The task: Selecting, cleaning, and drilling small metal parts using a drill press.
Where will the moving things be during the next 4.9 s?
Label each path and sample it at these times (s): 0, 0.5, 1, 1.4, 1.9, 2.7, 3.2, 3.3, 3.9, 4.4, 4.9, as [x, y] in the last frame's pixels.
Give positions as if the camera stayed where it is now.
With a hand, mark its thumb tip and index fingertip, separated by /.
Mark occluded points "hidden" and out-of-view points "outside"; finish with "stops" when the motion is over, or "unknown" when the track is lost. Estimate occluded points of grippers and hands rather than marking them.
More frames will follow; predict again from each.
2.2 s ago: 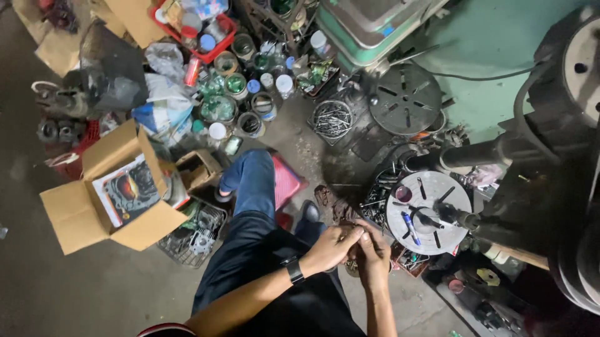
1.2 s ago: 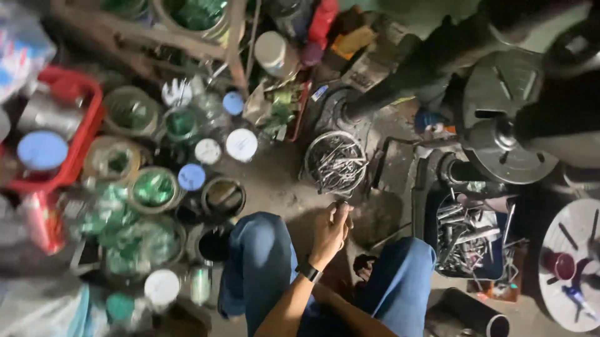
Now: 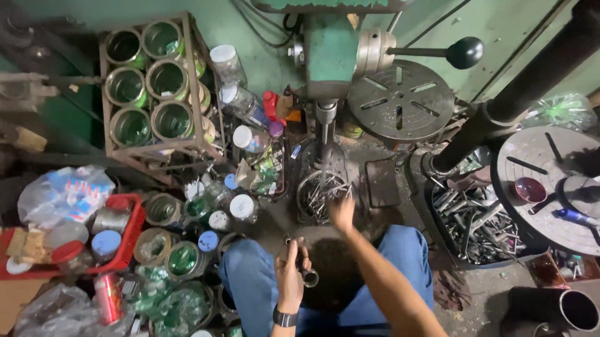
dark metal connecting rod: [302, 263] [349, 243] [373, 249] [368, 249] [494, 102] [417, 51] [411, 55] [412, 60] [415, 60] [413, 51] [410, 96]
left hand: [292, 243]/[303, 242] [342, 225]/[348, 220] [370, 234]/[376, 230] [374, 238]/[376, 237] [409, 143]/[409, 133] [359, 67]/[394, 74] [358, 64]/[392, 73] [359, 64]/[388, 73] [356, 66]/[386, 69] [357, 62]/[385, 68] [347, 171]/[363, 180]
right hand: [330, 203]/[334, 199] [360, 243]/[351, 234] [369, 232]/[361, 232] [368, 236]/[361, 236] [488, 110]/[479, 103] [432, 45]/[428, 31] [429, 65]/[423, 49] [428, 47]/[433, 37] [430, 70]/[419, 51] [428, 59]/[420, 36] [409, 108]/[419, 106]

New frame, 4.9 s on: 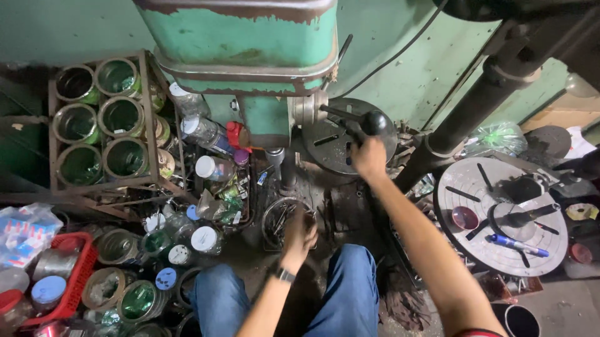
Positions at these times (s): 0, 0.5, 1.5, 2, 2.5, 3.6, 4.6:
dark metal connecting rod: [354, 134] [367, 151] stops
reddish-brown sandpaper strip: hidden hidden hidden [406, 231] [405, 211] [284, 262] [299, 248]
left hand: [298, 205]/[313, 212] [299, 247]/[302, 242] [289, 270]/[297, 270] [274, 270]/[278, 266] [260, 279]/[266, 279] [267, 253]/[267, 249] [287, 253]/[289, 243]
right hand: [354, 144]/[363, 142] [342, 194]/[342, 187] [359, 163]/[370, 159] [400, 228]/[400, 225] [412, 215]/[409, 213] [287, 258]/[289, 250] [302, 244]/[302, 237]

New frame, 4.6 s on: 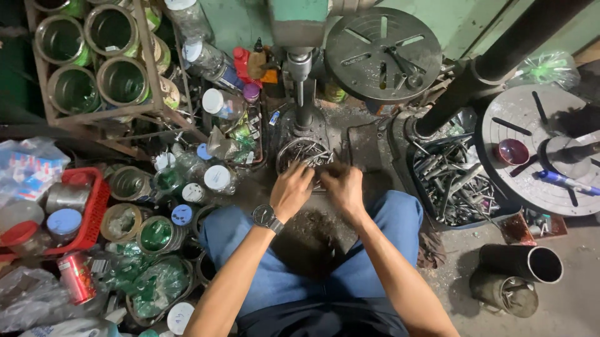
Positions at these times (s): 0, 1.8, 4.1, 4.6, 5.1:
reddish-brown sandpaper strip: [321, 178] [341, 153] [325, 148] [316, 145] [305, 141]
right hand: [325, 172]/[324, 166] [316, 188]/[320, 178] [286, 132]/[285, 129] [305, 125]/[303, 119] [308, 120]/[307, 116]

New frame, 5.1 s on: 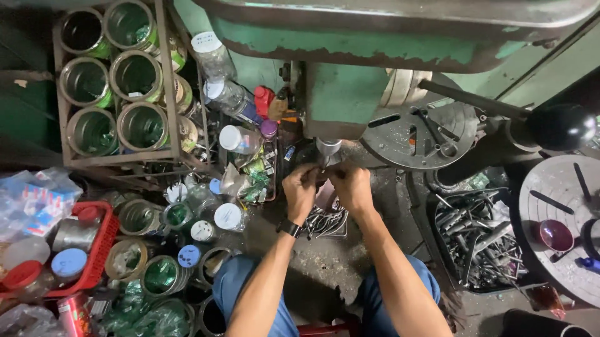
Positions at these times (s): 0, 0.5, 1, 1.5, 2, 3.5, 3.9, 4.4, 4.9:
left hand: [315, 170]/[316, 164] [316, 170]/[318, 165] [318, 172]/[321, 167] [318, 173]/[319, 168] [316, 171]/[316, 166] [317, 170]/[319, 166] [316, 168]/[319, 163] [319, 171]/[323, 167] [309, 159]/[323, 158]

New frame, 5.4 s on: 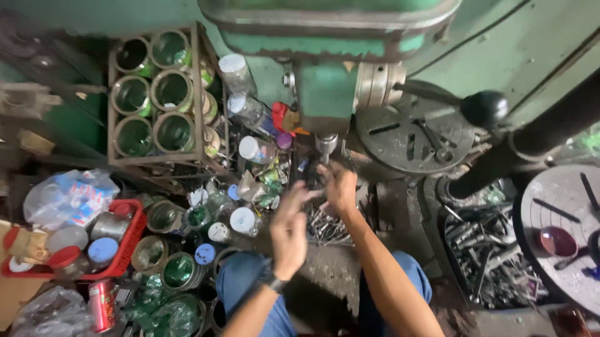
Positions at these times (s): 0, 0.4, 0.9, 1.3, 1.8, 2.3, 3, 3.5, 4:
dark metal connecting rod: [432, 139] [432, 139] [432, 139] [432, 139] [434, 143] [459, 177] [356, 170] [345, 160] [339, 163]
reddish-brown sandpaper strip: [323, 203] [325, 193] [328, 208] [330, 207] [337, 202] stops
left hand: [300, 204]/[301, 186] [272, 68]/[271, 61] [271, 55]/[274, 45] [269, 123]/[262, 105] [387, 225]/[390, 211] [380, 240]/[385, 233] [254, 119]/[256, 101] [270, 71]/[272, 53] [273, 127]/[259, 121]
right hand: [322, 172]/[324, 166] [319, 168]/[320, 162] [318, 166]/[319, 159] [331, 160]/[334, 158] [433, 158]/[444, 150] [436, 180]/[435, 179] [328, 177]/[334, 169] [326, 169]/[323, 162] [323, 166]/[325, 159]

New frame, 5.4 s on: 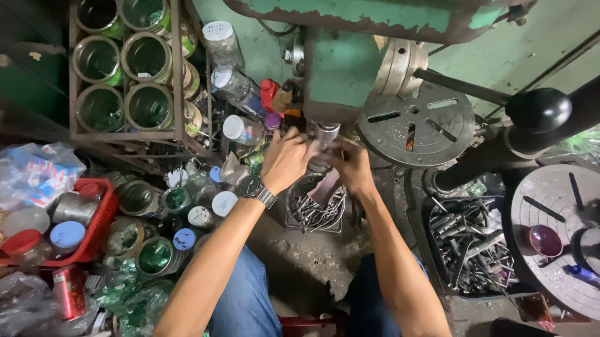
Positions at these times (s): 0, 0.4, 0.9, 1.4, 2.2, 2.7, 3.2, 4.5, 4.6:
dark metal connecting rod: [333, 150] [329, 149] [330, 147] [329, 150] [329, 149] [330, 148] [330, 146] [361, 197] [348, 259]
left hand: [310, 152]/[311, 147] [310, 150]/[311, 147] [307, 152]/[312, 146] [307, 157]/[312, 150] [310, 153]/[313, 148] [300, 160]/[311, 150] [302, 155]/[311, 144] [303, 208]/[307, 203] [301, 227]/[312, 228]
right hand: [322, 158]/[323, 146] [324, 154]/[325, 144] [330, 160]/[327, 147] [330, 162]/[326, 153] [330, 160]/[327, 147] [318, 157]/[326, 144] [317, 153]/[335, 129] [356, 214]/[355, 223] [349, 257]/[347, 267]

